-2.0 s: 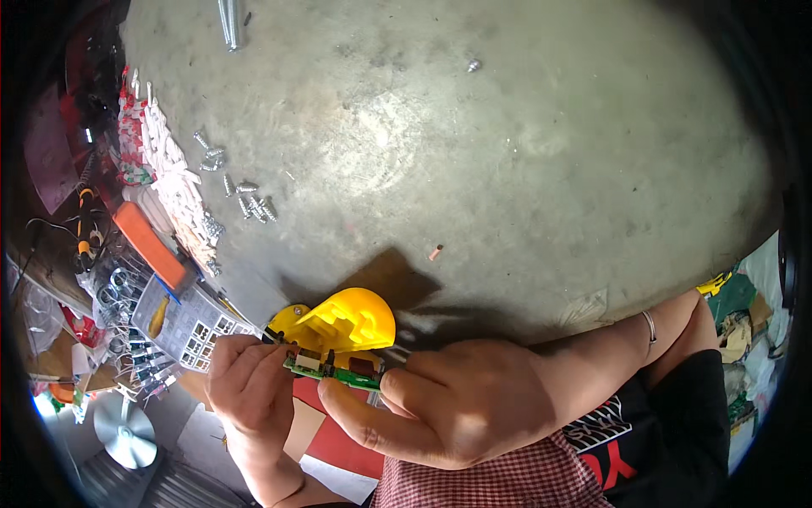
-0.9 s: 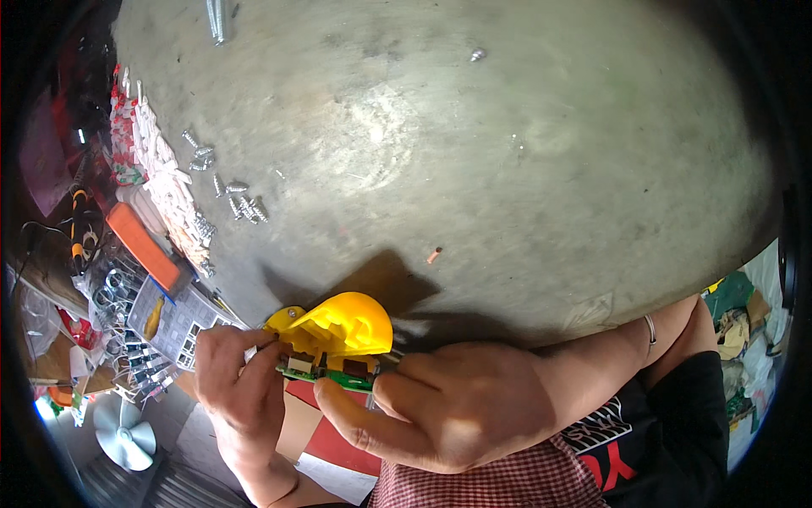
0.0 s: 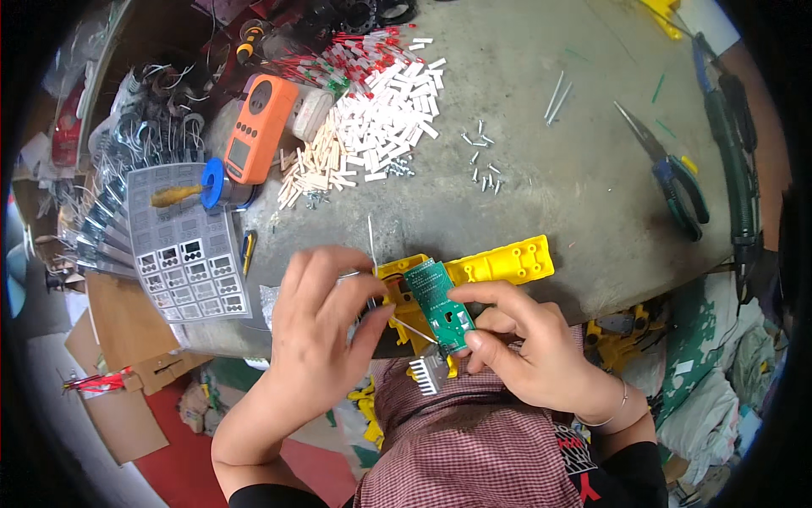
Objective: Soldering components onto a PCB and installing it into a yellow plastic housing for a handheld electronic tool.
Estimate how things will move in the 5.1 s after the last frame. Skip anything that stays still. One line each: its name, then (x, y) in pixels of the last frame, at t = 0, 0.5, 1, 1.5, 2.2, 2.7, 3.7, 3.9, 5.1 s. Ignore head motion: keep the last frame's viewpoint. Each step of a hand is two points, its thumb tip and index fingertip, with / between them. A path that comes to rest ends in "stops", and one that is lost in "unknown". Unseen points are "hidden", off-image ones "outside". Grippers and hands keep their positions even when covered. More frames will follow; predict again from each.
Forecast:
green circuit board: (439, 306) (426, 290) (421, 280) (423, 291) (421, 287) (425, 288) (425, 290) (425, 289) hidden
black and yellow soldering iron: (249, 46) (249, 46) (249, 46) (249, 46) (407, 86) (581, 187) (571, 209) (569, 210) (571, 203)
left hand: (378, 312)/(378, 293) (401, 322)/(398, 304) (410, 312)/(406, 298) (417, 320)/(410, 313) (405, 317)/(408, 312) (399, 316)/(406, 309) (405, 321)/(409, 313) (405, 320)/(408, 313) unknown
right hand: (474, 337)/(454, 293) (459, 327)/(437, 270) (444, 308)/(449, 296) (396, 108)/(373, 74) outside (580, 154)/(558, 167) (558, 178)/(554, 182) (558, 184)/(554, 193) (557, 174)/(559, 178)

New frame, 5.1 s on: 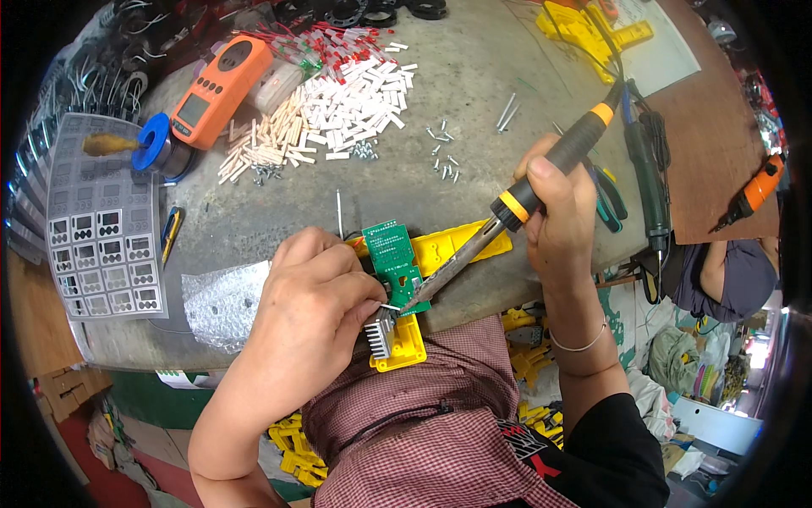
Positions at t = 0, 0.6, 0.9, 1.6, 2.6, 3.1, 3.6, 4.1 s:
yellow tool housing with heating plate: hidden (422, 260) (421, 260) (422, 260) (416, 257) (363, 283) stops
black and yellow soldering iron: (530, 190) (534, 192) (535, 195) (548, 203) (528, 194) (540, 196) (531, 190) (538, 198)
thin solder wire: hidden hidden hidden hidden hidden (192, 324) (255, 405) (353, 309)
right hand: (531, 159)/(525, 167) (531, 159)/(528, 161) (532, 165)/(528, 169) (549, 169)/(543, 175) (533, 161)/(520, 169) (547, 161)/(541, 172) (536, 153)/(528, 145) (528, 157)/(525, 164)

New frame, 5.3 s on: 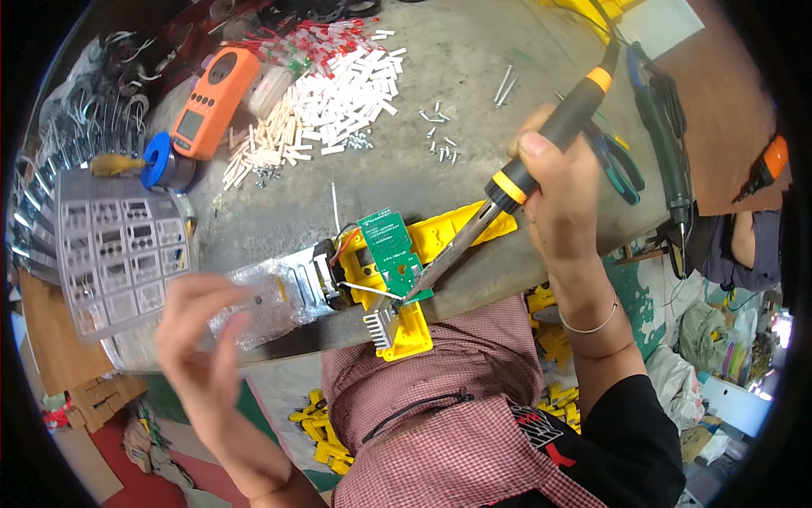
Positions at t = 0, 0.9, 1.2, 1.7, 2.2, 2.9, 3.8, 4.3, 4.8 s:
green circuit board: (395, 257) (395, 257) (395, 257) (395, 257) (395, 257) (399, 259) (380, 237) stops
yellow tool housing with heating plate: (364, 272) (364, 272) (364, 272) (364, 272) (364, 272) (423, 248) stops
black and yellow soldering iron: (525, 169) (536, 175) (537, 174) (538, 171) (543, 165) (532, 165) (544, 166) (546, 134) (524, 128)
left hand: (251, 318)/(241, 292) (369, 300)/(369, 283) (369, 301)/(372, 284) (367, 302)/(372, 284) (335, 213)/(316, 196) (364, 289)/(382, 274) (372, 276)/(356, 249) (369, 274)/(374, 258) (367, 276)/(376, 259)
right hand: (520, 132)/(518, 143) (537, 130)/(529, 140) (536, 133)/(529, 145) (536, 133)/(529, 141) (542, 134)/(538, 142) (538, 123)/(523, 137) (555, 126)/(538, 147) (551, 88)/(536, 103) (527, 84)/(520, 102)

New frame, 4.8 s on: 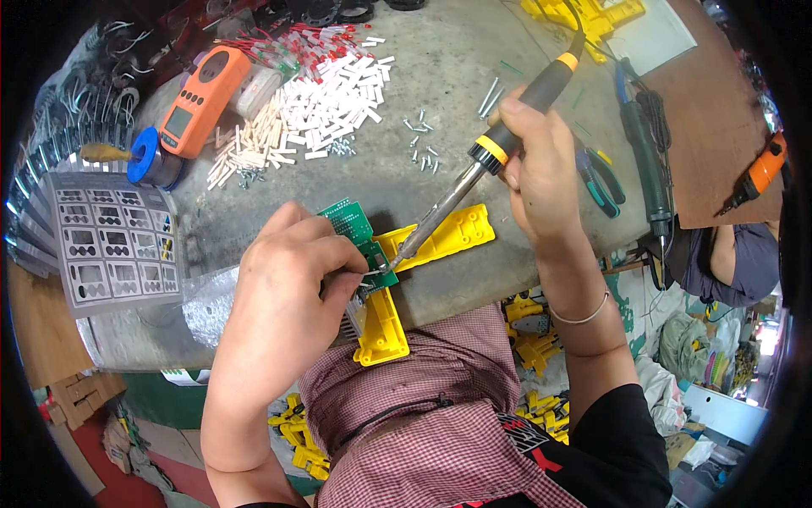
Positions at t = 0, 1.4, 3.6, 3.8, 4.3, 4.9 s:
green circuit board: (360, 241) (363, 245) (363, 243) (358, 246) (343, 266) (375, 275)
yellow tool housing with heating plate: (395, 254) (396, 256) (401, 256) (393, 261) (365, 271) (387, 273)
black and yellow soldering iron: (504, 140) (509, 147) (207, 17) stops
left hand: (343, 283)/(352, 265) (346, 283)/(354, 272) (367, 297)/(355, 269) (385, 351)/(340, 283) (342, 341)/(322, 297) (332, 329)/(307, 271)
right hand: (508, 97)/(500, 114) (511, 113)/(502, 118) (282, 14)/outside (547, 71)/(515, 22) (683, 206)/(683, 187) (682, 118)/(676, 125)

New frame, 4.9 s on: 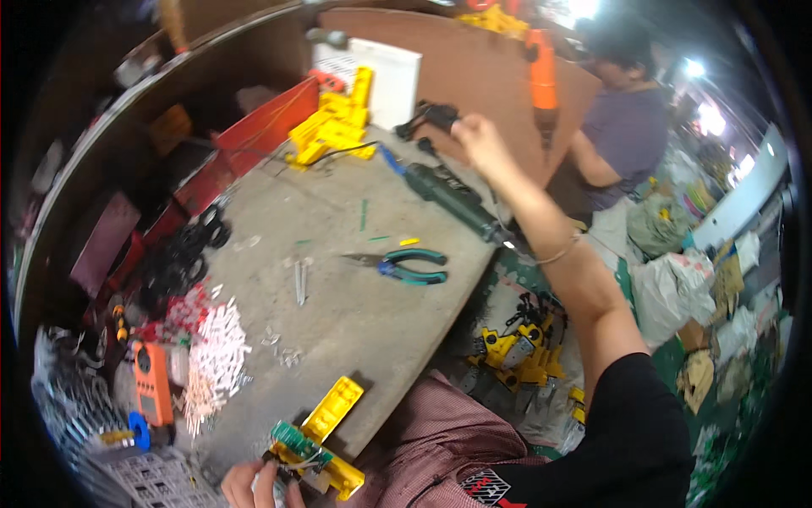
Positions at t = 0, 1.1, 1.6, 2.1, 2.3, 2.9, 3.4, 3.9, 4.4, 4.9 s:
yellow tool housing with heating plate: (316, 434) (332, 438) stops
black and yellow soldering iron: (121, 323) (121, 323) (121, 323) (121, 323) (121, 323) (212, 262) (315, 349) (318, 345) stops
black power cord with plug: (438, 119) (224, 327) (224, 338) (226, 342) (233, 340) (232, 341) (244, 346) stops
left hand: (301, 482)/(265, 459) (212, 387)/(229, 390) (251, 425)/(244, 414) (241, 412)/(250, 408) (253, 413)/(255, 406) (277, 436)/(273, 431) (289, 449)/(285, 446) stops
right hand: (449, 129)/(453, 137) (255, 411)/(265, 418) (250, 415)/(273, 426) (192, 318)/(184, 304) (167, 326)/(130, 304) (208, 258)/(195, 234) (297, 331)/(308, 324) stops

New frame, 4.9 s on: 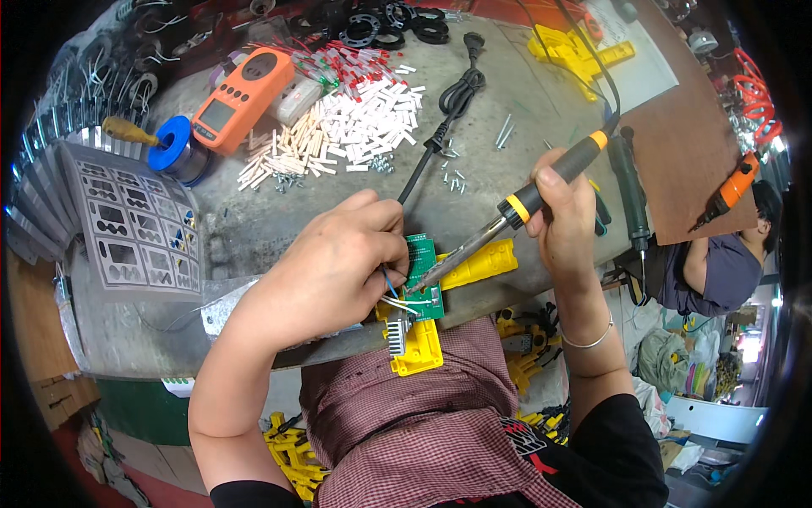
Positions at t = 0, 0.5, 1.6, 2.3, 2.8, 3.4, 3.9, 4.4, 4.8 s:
black and yellow soldering iron: (534, 194) (533, 194) (545, 188) (556, 189) (547, 184) (521, 176) stops
left hand: (379, 277)/(389, 269) (374, 279)/(391, 270) (374, 279)/(390, 270) (372, 284)/(389, 273) (366, 288)/(382, 269) (398, 282)/(409, 274) (398, 291)/(412, 275) (400, 280)/(414, 265) (403, 278)/(416, 266)
right hand: (541, 168)/(534, 170) (542, 165)/(533, 170) (557, 159)/(546, 166) (563, 155)/(552, 164) (553, 151)/(540, 159) (525, 144)/(516, 154) (522, 144)/(512, 153) (520, 148)/(511, 158) (525, 148)/(517, 157)

